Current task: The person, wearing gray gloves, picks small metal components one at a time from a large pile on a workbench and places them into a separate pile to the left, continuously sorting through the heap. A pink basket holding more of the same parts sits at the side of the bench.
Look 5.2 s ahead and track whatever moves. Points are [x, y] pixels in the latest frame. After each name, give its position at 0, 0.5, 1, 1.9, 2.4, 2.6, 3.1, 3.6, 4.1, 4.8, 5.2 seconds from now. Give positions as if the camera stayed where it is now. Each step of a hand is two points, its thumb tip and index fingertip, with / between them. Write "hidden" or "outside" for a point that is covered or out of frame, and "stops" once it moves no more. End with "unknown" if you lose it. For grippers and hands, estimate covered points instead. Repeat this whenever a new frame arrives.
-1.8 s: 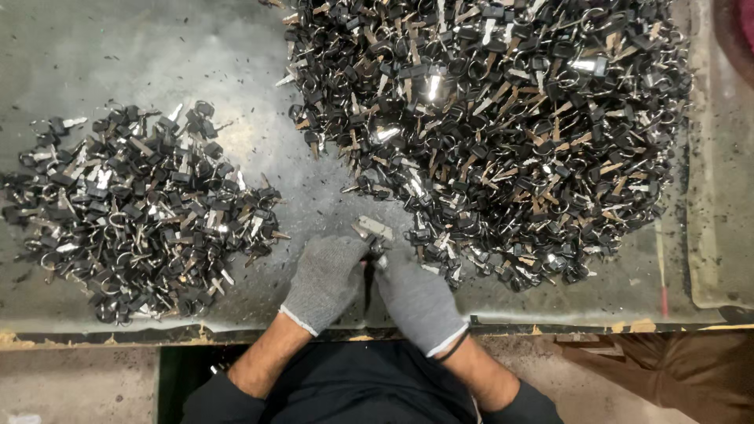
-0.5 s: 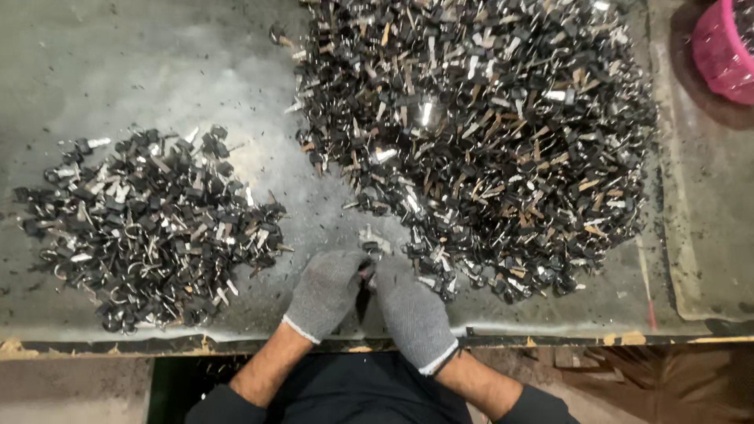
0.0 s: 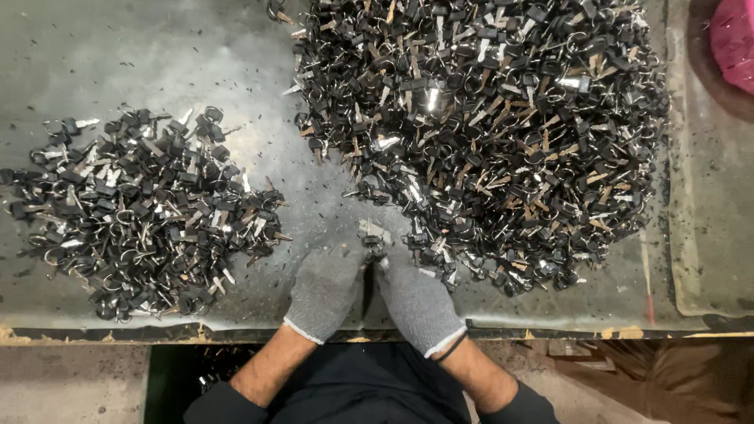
black-headed keys on a ring: [373, 247] [378, 261] [382, 252] [376, 257] [374, 258] [376, 247] [367, 245] [381, 247] [297, 250] hidden hidden
left hand: [355, 268]/[361, 250] [361, 271]/[360, 251] [364, 274]/[368, 254] [362, 264]/[368, 246] [361, 266]/[370, 244] [363, 265]/[367, 248] [354, 268]/[358, 236] [361, 276]/[358, 273] [317, 234]/[309, 236] outside [375, 196]/[367, 183]
right hand: [390, 274]/[398, 248] [386, 284]/[399, 260] [385, 274]/[399, 265] [386, 284]/[393, 274] [383, 272]/[398, 266] [386, 267]/[396, 260] [372, 266]/[383, 254] [399, 273]/[405, 262] [389, 279]/[398, 247] [390, 282]/[396, 255] [388, 276]/[401, 252]

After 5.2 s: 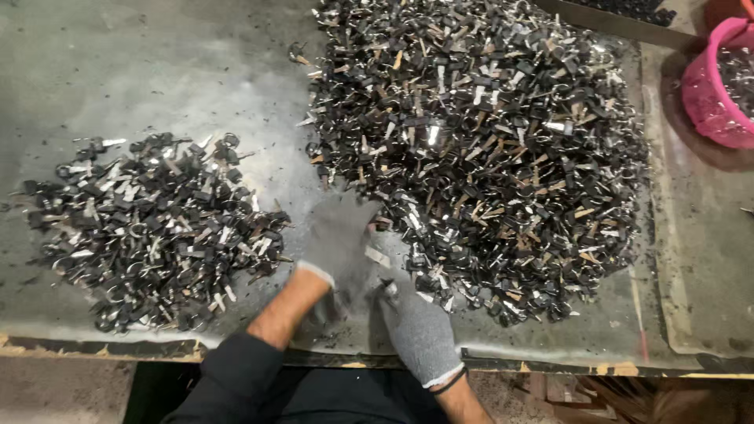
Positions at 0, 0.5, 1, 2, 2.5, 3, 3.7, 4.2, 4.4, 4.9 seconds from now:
black-headed keys on a ring: [378, 220] [369, 307] [375, 267] [374, 265] [375, 268] [374, 280] [367, 278] [379, 269] stops
left hand: [376, 223]/[369, 210] [377, 286]/[380, 269] [361, 291]/[366, 276] [358, 287]/[362, 265] [358, 290]/[363, 265] [360, 302]/[365, 273] [361, 290]/[364, 275] [360, 297]/[370, 275] [359, 288]/[370, 262] [356, 291]/[366, 270]
right hand: [385, 303]/[398, 279] [372, 327]/[377, 309] [376, 300]/[387, 283] [381, 300]/[391, 289] [386, 296]/[397, 280] [371, 310]/[382, 281] [380, 312]/[392, 289] [391, 308]/[396, 288] [385, 303]/[397, 284] [379, 298]/[391, 283]

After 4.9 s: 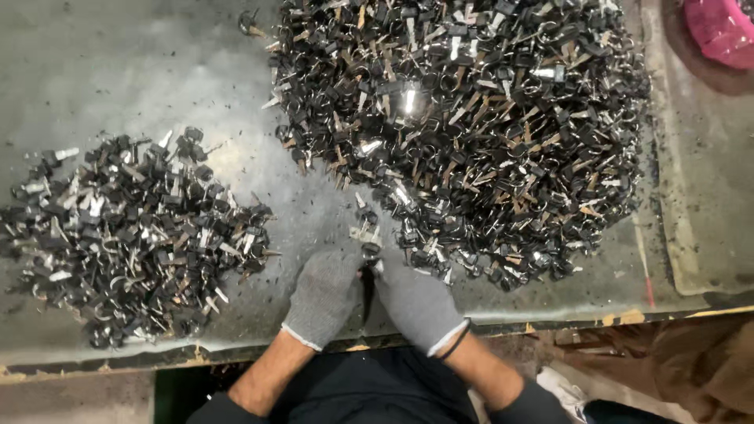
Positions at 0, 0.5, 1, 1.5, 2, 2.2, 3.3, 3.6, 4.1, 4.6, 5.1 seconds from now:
black-headed keys on a ring: [370, 251] [375, 256] [371, 254] [368, 266] [371, 256] [372, 257] hidden hidden hidden hidden hidden
black-headed keys on a ring: [366, 214] [366, 214] [366, 214] [366, 214] [366, 214] [366, 214] [377, 268] [372, 263] [370, 258] [362, 254] [361, 255]
right hand: [379, 277]/[390, 261] [390, 287]/[394, 275] [379, 279]/[396, 262] [392, 293]/[394, 252] [377, 285]/[386, 253] [380, 282]/[391, 256] [378, 298]/[386, 282] [374, 287]/[390, 267] [385, 277]/[390, 269] [370, 277]/[382, 258] [371, 277]/[383, 257]

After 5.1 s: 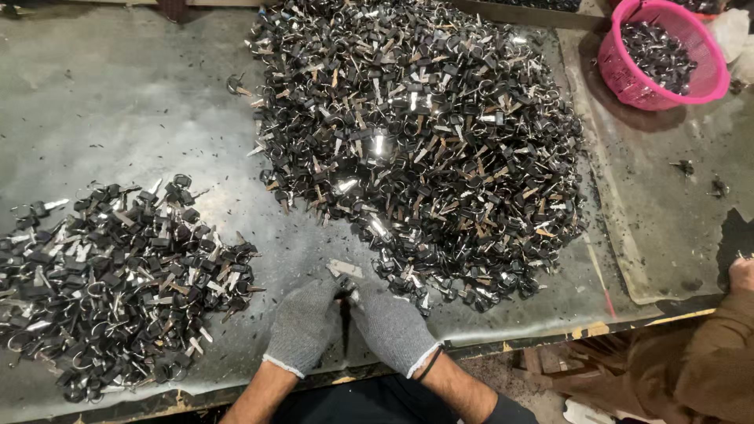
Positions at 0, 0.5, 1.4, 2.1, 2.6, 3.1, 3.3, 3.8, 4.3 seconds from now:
black-headed keys on a ring: [345, 286] [346, 280] [348, 282] [353, 297] [356, 288] [352, 288] [352, 301] [341, 283] [356, 295]
left hand: [338, 299]/[338, 288] [341, 294]/[345, 281] [343, 292]/[350, 275] [342, 307]/[342, 296] [337, 313]/[350, 288] [340, 310]/[335, 299] [338, 311]/[334, 306] [319, 309]/[310, 291] [347, 298]/[341, 278]
right hand: [355, 310]/[366, 290] [364, 306]/[363, 294] [367, 308]/[370, 292] [372, 323]/[373, 296] [368, 312]/[377, 292] [360, 321]/[367, 293] [368, 318]/[377, 299] stops

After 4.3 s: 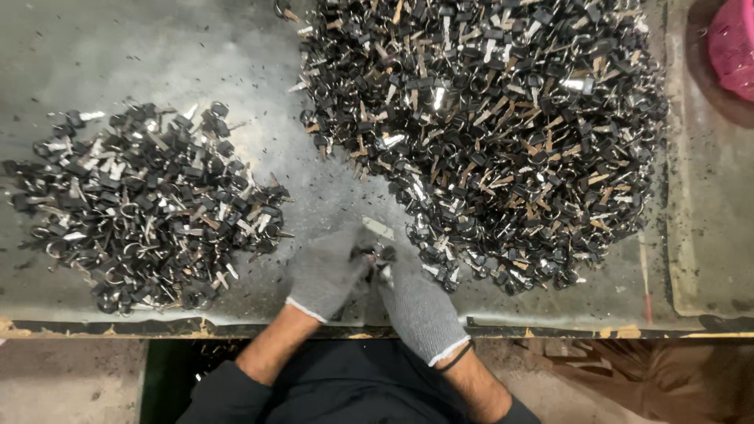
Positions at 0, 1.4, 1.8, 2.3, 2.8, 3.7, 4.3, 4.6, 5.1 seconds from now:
black-headed keys on a ring: [378, 254] [370, 250] [369, 248] [366, 246] [368, 248] [324, 222] [292, 204] stops
black-headed keys on a ring: hidden hidden hidden hidden hidden [322, 145] [371, 242] [373, 245] [383, 243]
left hand: [369, 257]/[366, 235] [356, 259]/[370, 239] [357, 260]/[362, 247] [349, 258]/[356, 229] [351, 262]/[356, 248] [334, 136]/[319, 126] [363, 260]/[360, 233] [360, 263]/[370, 242] [360, 264]/[371, 241]
right hand: [385, 283]/[397, 264] [389, 270]/[395, 251] [383, 263]/[389, 260] [376, 264]/[383, 261] [379, 265]/[392, 260] [370, 279]/[382, 268] [383, 278]/[398, 258] [374, 269]/[389, 257] [380, 271]/[398, 263]

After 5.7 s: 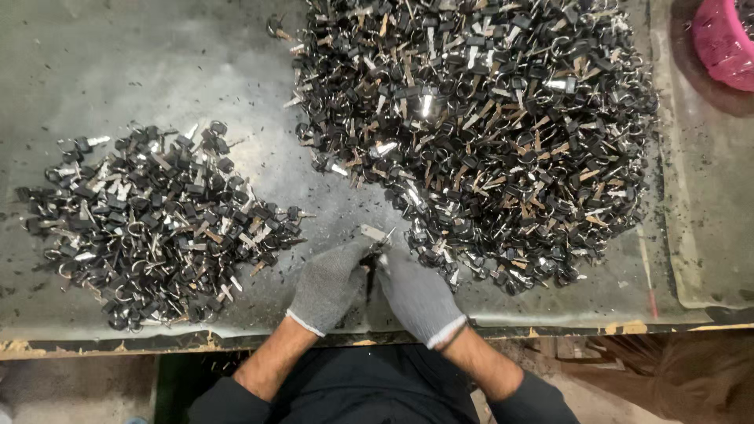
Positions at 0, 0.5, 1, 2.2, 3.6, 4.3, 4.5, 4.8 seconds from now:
left hand: [362, 268]/[367, 241] [360, 269]/[365, 247] [367, 278]/[363, 274] [366, 267]/[361, 254] [365, 267]/[375, 236] [364, 270]/[377, 252] [362, 271]/[365, 246] [366, 270]/[362, 258]

